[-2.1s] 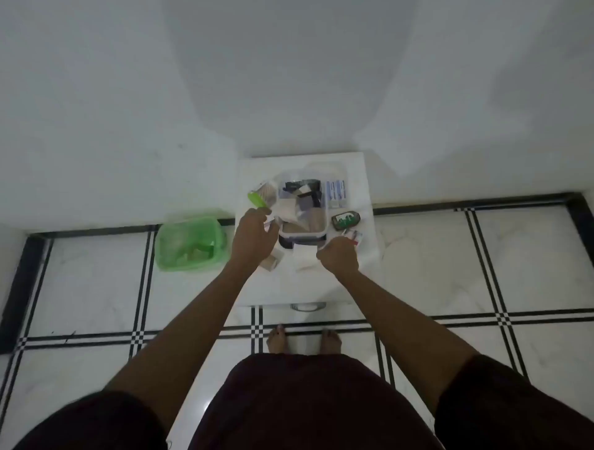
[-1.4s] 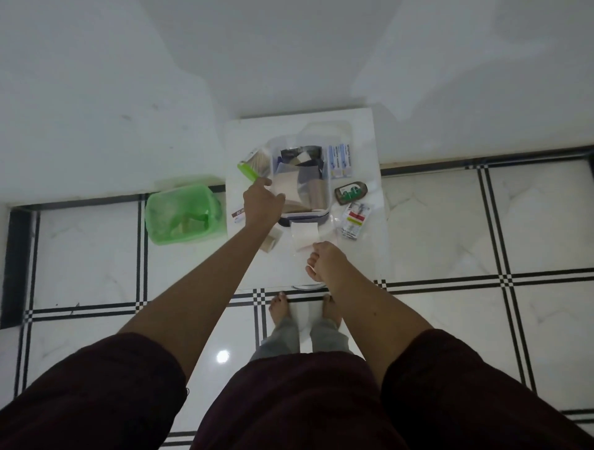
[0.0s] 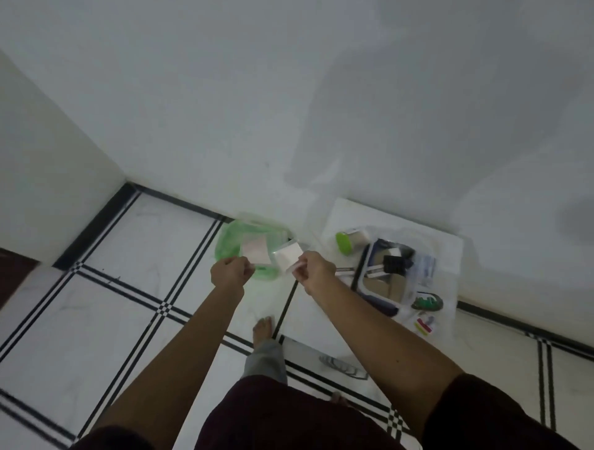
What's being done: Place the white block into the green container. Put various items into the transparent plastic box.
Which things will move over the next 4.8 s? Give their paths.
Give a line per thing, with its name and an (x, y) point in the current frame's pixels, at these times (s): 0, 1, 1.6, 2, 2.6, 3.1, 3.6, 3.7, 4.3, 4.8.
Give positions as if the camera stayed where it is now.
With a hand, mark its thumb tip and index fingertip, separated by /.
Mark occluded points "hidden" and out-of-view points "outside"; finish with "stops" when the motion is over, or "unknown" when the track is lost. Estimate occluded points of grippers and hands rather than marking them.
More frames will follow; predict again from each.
white gauze pad: (289, 256) (254, 264) stops
clear jar with green lid: (352, 241) (352, 241) (352, 241) (352, 241) (352, 241) (352, 239) (346, 235) (346, 227) (399, 253) (391, 252)
small bottle with green label: (426, 302) (426, 302) (426, 302) (426, 302) (421, 299) (417, 297) (418, 295) (423, 289) (378, 268) (377, 264)
left hand: (249, 265)/(246, 262) (225, 243)/(227, 242) (265, 218)/(267, 210) (352, 241)/(356, 230) (360, 242)/(364, 233) (349, 246)/(351, 229) (350, 247)/(343, 230) (350, 240)/(342, 223) (384, 257)/(394, 240) (376, 252)/(384, 237)
right hand: (299, 261)/(301, 259) (250, 253)/(252, 258) (286, 225)/(287, 221) (376, 240)/(375, 233) (429, 269)/(426, 262) (425, 305)/(421, 294) (428, 312)/(421, 300) (426, 302)/(424, 284) (384, 278)/(383, 270) (378, 270)/(383, 268)

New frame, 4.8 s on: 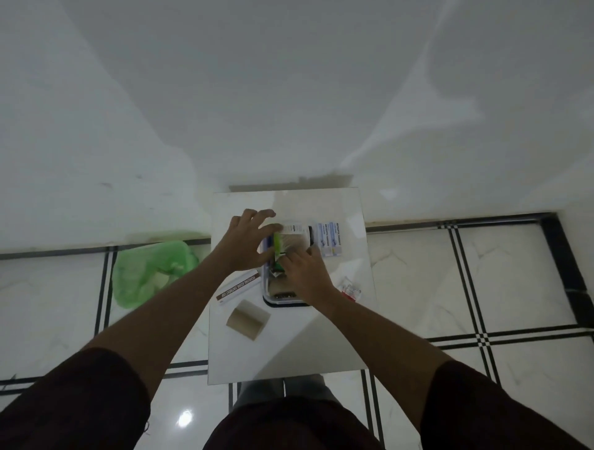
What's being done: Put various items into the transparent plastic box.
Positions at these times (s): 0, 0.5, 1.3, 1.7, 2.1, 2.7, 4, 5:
small bottle with green label: (279, 264) (294, 264) (294, 264) (294, 264) (294, 264) hidden hidden hidden
tan bandage roll: (248, 320) (248, 320) (251, 336) (288, 277) (295, 286) (281, 290) stops
silver pill blister pack: (349, 290) (349, 290) (341, 301) (349, 272) (308, 257) (288, 267) hidden hidden
long thin white ointment box: (239, 287) (239, 287) (239, 287) (239, 287) (239, 287) (247, 281) (295, 266) (270, 273)
blue and white adhesive bandage strips: (328, 238) (328, 238) (328, 238) (328, 238) (328, 238) (328, 238) (330, 231) (290, 267)
left hand: (272, 254)/(277, 230) (247, 341)/(249, 312) (248, 350)/(248, 327) (280, 290)/(281, 268) (283, 288)/(285, 284) (242, 292)/(235, 281) (285, 273)/(287, 257) (270, 275)/(267, 266)
right hand: (283, 270)/(287, 267) (328, 267)/(330, 261) (340, 303)/(345, 307) (353, 275)/(357, 281) (317, 263)/(321, 264) (299, 284)/(306, 279) (321, 240)/(344, 232) (285, 282)/(294, 274)

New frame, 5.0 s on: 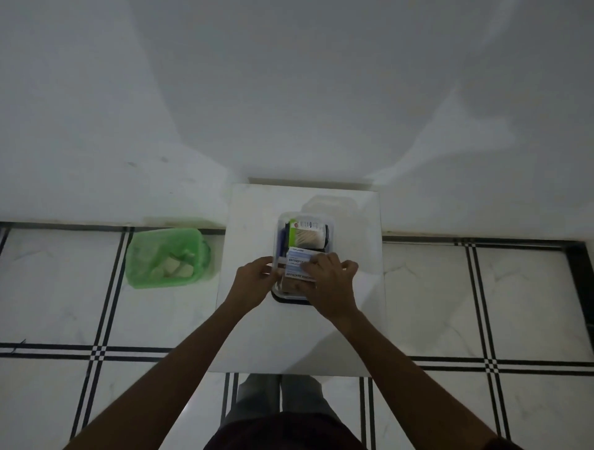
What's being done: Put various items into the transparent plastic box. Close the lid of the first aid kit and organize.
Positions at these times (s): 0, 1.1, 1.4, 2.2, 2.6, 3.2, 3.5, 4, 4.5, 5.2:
blue and white adhesive bandage strips: (302, 263) (285, 269) (285, 269) hidden hidden hidden hidden hidden hidden hidden
black first aid kit lid: (291, 300) (325, 262) (323, 239) (298, 259) (294, 256) stops
transparent plastic box: (303, 256) (280, 258) (291, 260) stops
left hand: (280, 268)/(279, 260) (249, 267)/(255, 268) (267, 269)/(273, 267) (271, 281)/(268, 281) (264, 287)/(262, 288) (264, 293)/(261, 291) (263, 291)/(259, 288) (264, 290)/(260, 286) (262, 243)/(264, 261) (273, 245)/(263, 228)
right hand: (295, 278)/(305, 271) (331, 271)/(341, 267) (304, 266)/(314, 254) (324, 290)/(326, 293) (315, 291)/(319, 294) (318, 293)/(323, 290) (315, 290)/(321, 289) (313, 292)/(320, 291) (321, 247)/(323, 255) (315, 242)/(320, 241)

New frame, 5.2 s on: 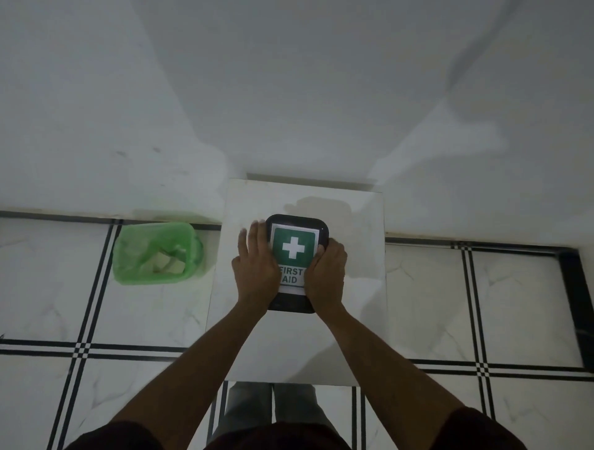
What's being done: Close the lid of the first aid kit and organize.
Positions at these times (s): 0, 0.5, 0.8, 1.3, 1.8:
left hand: (273, 247)/(262, 228) (289, 244)/(276, 219) (288, 243)/(276, 218) (293, 274)/(275, 240) (288, 262)/(276, 231)
right hand: (318, 245)/(323, 243) (292, 250)/(320, 226) (295, 254)/(321, 227) (291, 271)/(315, 246) (304, 255)/(322, 233)

